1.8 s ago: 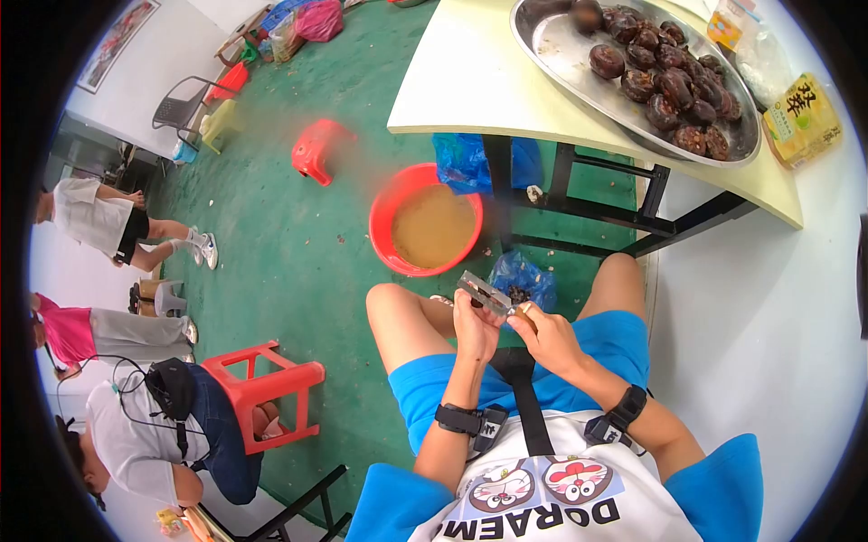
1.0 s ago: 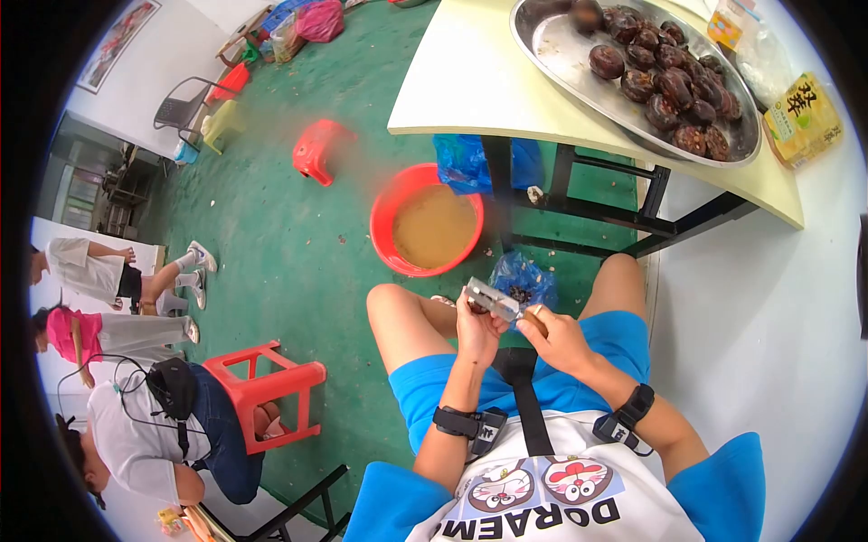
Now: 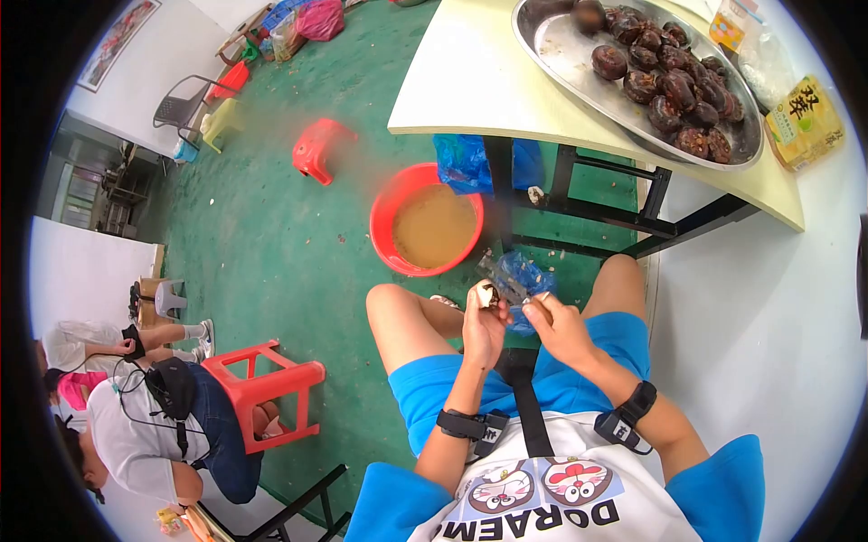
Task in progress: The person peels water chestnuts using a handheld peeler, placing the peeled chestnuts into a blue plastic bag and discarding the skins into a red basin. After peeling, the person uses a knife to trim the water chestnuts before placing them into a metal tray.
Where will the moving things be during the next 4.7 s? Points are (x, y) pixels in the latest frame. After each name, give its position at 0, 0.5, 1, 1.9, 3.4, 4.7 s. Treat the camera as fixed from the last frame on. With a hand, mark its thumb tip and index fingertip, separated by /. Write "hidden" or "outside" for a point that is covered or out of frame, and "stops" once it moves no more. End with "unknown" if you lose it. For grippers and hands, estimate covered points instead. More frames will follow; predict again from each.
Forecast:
metal peeler with wooden handle: (510, 286) (501, 290) (502, 286) (512, 270) (492, 292) (500, 312)
left hand: (469, 289)/(490, 291) (465, 299)/(474, 291) (469, 293)/(492, 279) (475, 293)/(507, 283) (462, 291)/(471, 287) (462, 284)/(487, 289)
right hand: (529, 308)/(533, 304) (516, 312)/(521, 310) (506, 320)/(514, 291) (518, 303)/(516, 302) (507, 312)/(519, 309) (519, 329)/(527, 316)

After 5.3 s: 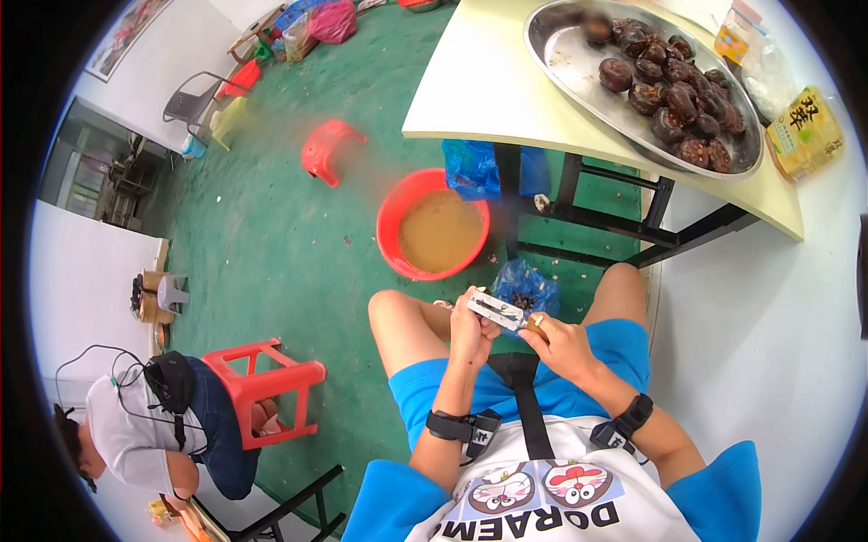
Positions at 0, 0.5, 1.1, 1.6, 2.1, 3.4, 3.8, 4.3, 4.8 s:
metal peeler with wooden handle: (507, 316) (529, 277) (509, 299) (535, 289) (512, 286) (553, 269) (521, 304) (512, 304) (509, 307)
water chestnut: (481, 298) (489, 302) (487, 300) (475, 305) (460, 305) (530, 306) (497, 304) (491, 308) (483, 307)
left hand: (471, 288)/(483, 297) (479, 289)/(491, 300) (475, 292)/(479, 296) (459, 301)/(478, 304) (445, 293)/(466, 300) (516, 298)/(534, 300) (482, 293)/(497, 296) (479, 296)/(481, 300) (473, 292)/(481, 289)
right hand: (523, 332)/(534, 322) (543, 299)/(546, 305) (522, 321)/(528, 320) (545, 300)/(544, 314) (523, 305)/(539, 322) (538, 318)/(549, 305) (541, 325)/(546, 318) (532, 320)/(542, 326) (529, 320)/(537, 325)

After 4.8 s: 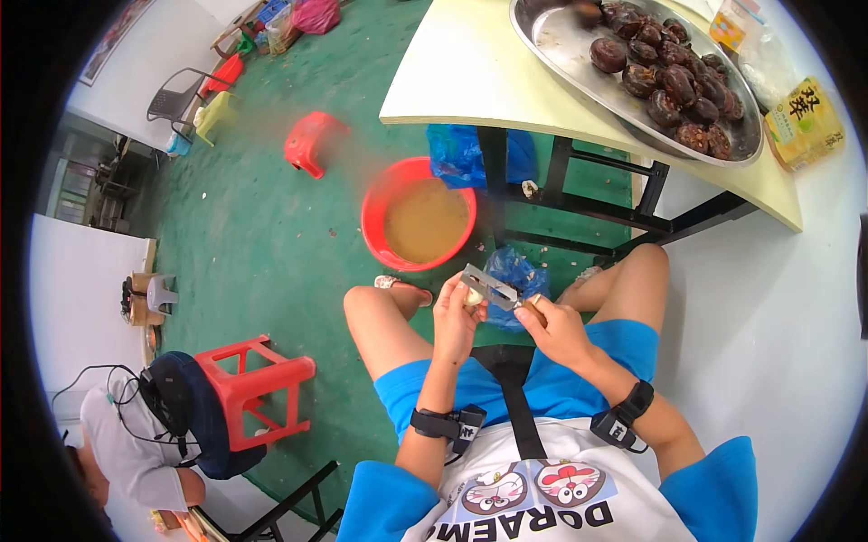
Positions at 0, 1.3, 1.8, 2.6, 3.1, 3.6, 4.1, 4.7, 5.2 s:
metal peeler with wooden handle: (500, 295) (494, 301) (488, 298) (492, 312) (515, 272) (490, 314) stops
left hand: (463, 281)/(471, 277) (450, 286)/(468, 296) (451, 290)/(456, 295) (452, 285)/(468, 283) (465, 294)/(472, 286) (451, 292)/(466, 277) (449, 291)/(465, 286) (448, 289)/(480, 294) (455, 291)/(462, 286)
right hand: (521, 308)/(529, 313) (516, 320)/(525, 318) (508, 314)/(517, 330) (512, 332)/(525, 325) (531, 295)/(534, 310) (511, 336)/(521, 329) (513, 331)/(521, 329) (514, 334)/(523, 325) (515, 334)/(528, 327)

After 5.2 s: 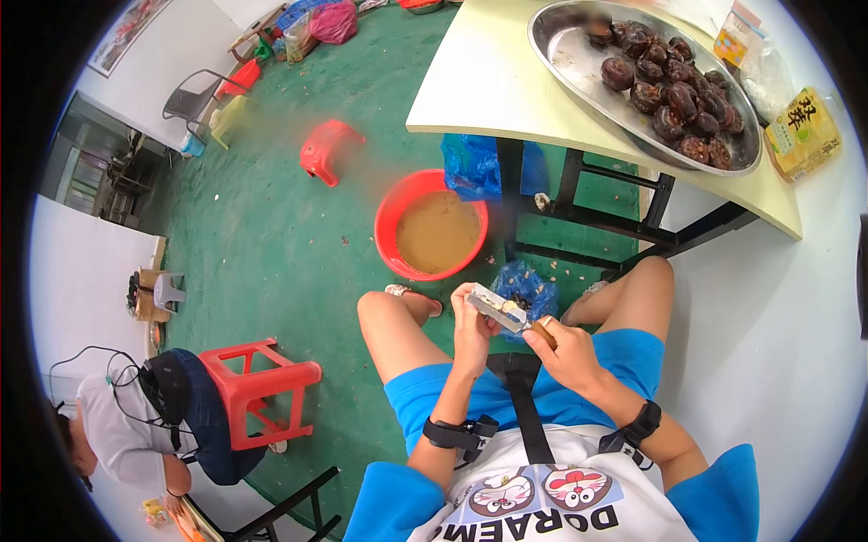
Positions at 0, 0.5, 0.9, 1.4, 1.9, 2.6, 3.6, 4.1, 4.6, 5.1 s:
metal peeler with wooden handle: (509, 314) (517, 304) (512, 310) (509, 313) (509, 311) (516, 279) (525, 284) (507, 320) (502, 317) (496, 319)
water chestnut: (479, 299) (482, 295) (484, 300) (482, 297) (480, 306) (502, 304) (474, 302) (475, 304) (475, 302) (459, 294)
left hand: (470, 294)/(477, 290) (477, 298)/(479, 273) (471, 295)/(482, 279) (470, 295)/(489, 288) (472, 295)/(477, 295) (497, 294)/(500, 289) (466, 281)/(484, 286) (456, 280)/(485, 288) (458, 284)/(476, 292) (436, 288)/(461, 287)
right hand: (527, 336)/(539, 331) (533, 324)/(539, 326) (529, 330)/(539, 324) (527, 331)/(541, 322) (526, 331)/(539, 327) (533, 296)/(539, 311) (541, 302)/(541, 317) (530, 335)/(540, 329) (521, 338)/(536, 330) (515, 341)/(528, 335)

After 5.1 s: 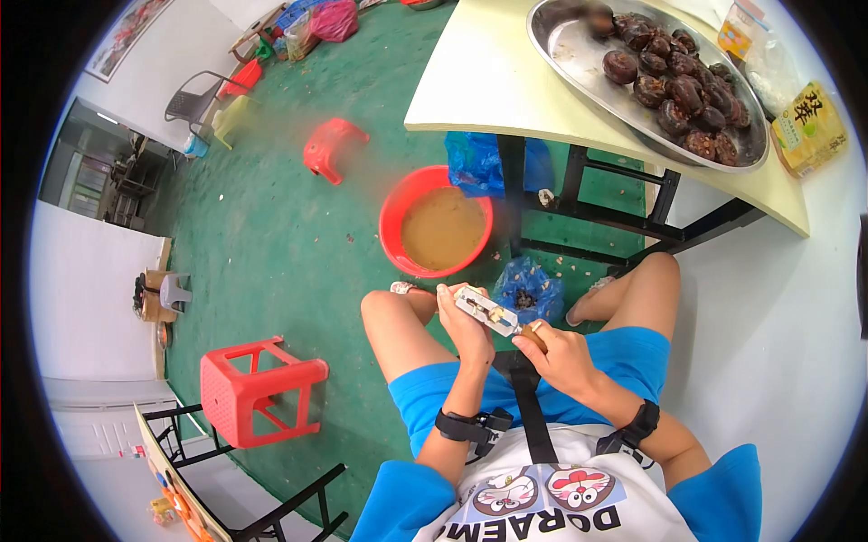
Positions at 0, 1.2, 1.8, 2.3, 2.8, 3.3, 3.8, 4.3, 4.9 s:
metal peeler with wooden handle: (498, 318) (498, 316) (496, 311) (517, 271) (539, 273) (550, 278) (565, 274) (544, 260) (538, 321)
water chestnut: (461, 294) (468, 294) (465, 296) (474, 294) (486, 295) (497, 296) (508, 297) (500, 302) (495, 292)
left hand: (438, 289)/(463, 286) (452, 287)/(476, 282) (452, 293)/(460, 298) (455, 285)/(462, 287) (528, 304)/(531, 273) (524, 295)/(510, 266) (505, 279)/(530, 278) (495, 282)/(522, 291) (485, 274)/(499, 283)
right hand: (517, 342)/(530, 335) (517, 336)/(529, 333) (511, 334)/(524, 334) (532, 293)/(542, 299) (547, 297)/(564, 294) (559, 299)/(576, 300) (562, 305)/(568, 303) (552, 288)/(557, 274) (555, 336)/(565, 339)

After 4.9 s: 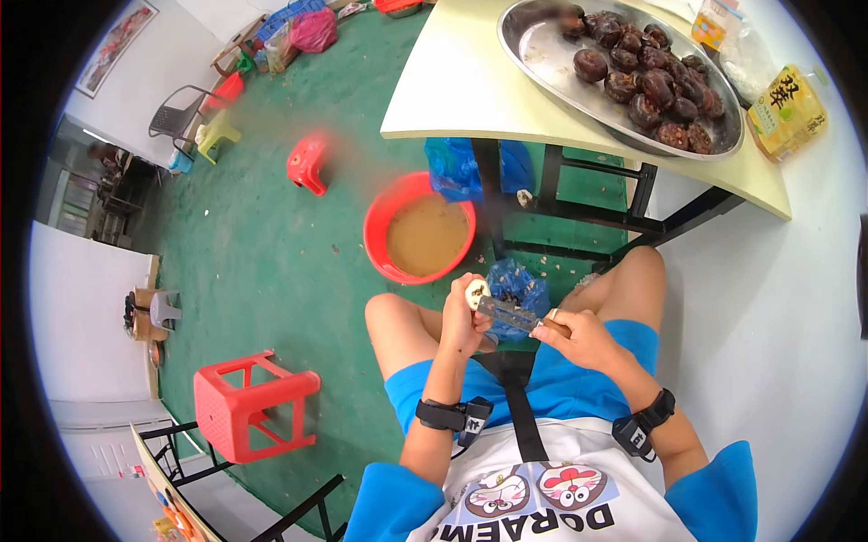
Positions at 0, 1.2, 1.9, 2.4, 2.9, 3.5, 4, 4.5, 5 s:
metal peeler with wooden handle: (521, 318) (522, 325) (523, 324) (525, 330) (545, 302) (541, 270) (536, 240) (532, 269) (536, 330)
water chestnut: (477, 293) (483, 297) (480, 300) (484, 305) (481, 279) (528, 297) (523, 301) (476, 295) (478, 309)
left hand: (467, 275)/(481, 284) (473, 280)/(476, 291) (472, 281)/(475, 295) (478, 285)/(476, 297) (488, 283)/(492, 281) (516, 280)/(538, 297) (515, 280)/(527, 307) (462, 276)/(483, 286) (463, 285)/(487, 293)
right hand: (538, 332)/(549, 335) (540, 336)/(542, 346) (539, 338)/(551, 336) (543, 341)/(562, 344) (560, 318)/(557, 321) (528, 292)/(534, 290) (535, 287)/(538, 286) (537, 297)/(548, 290) (552, 354)/(557, 338)

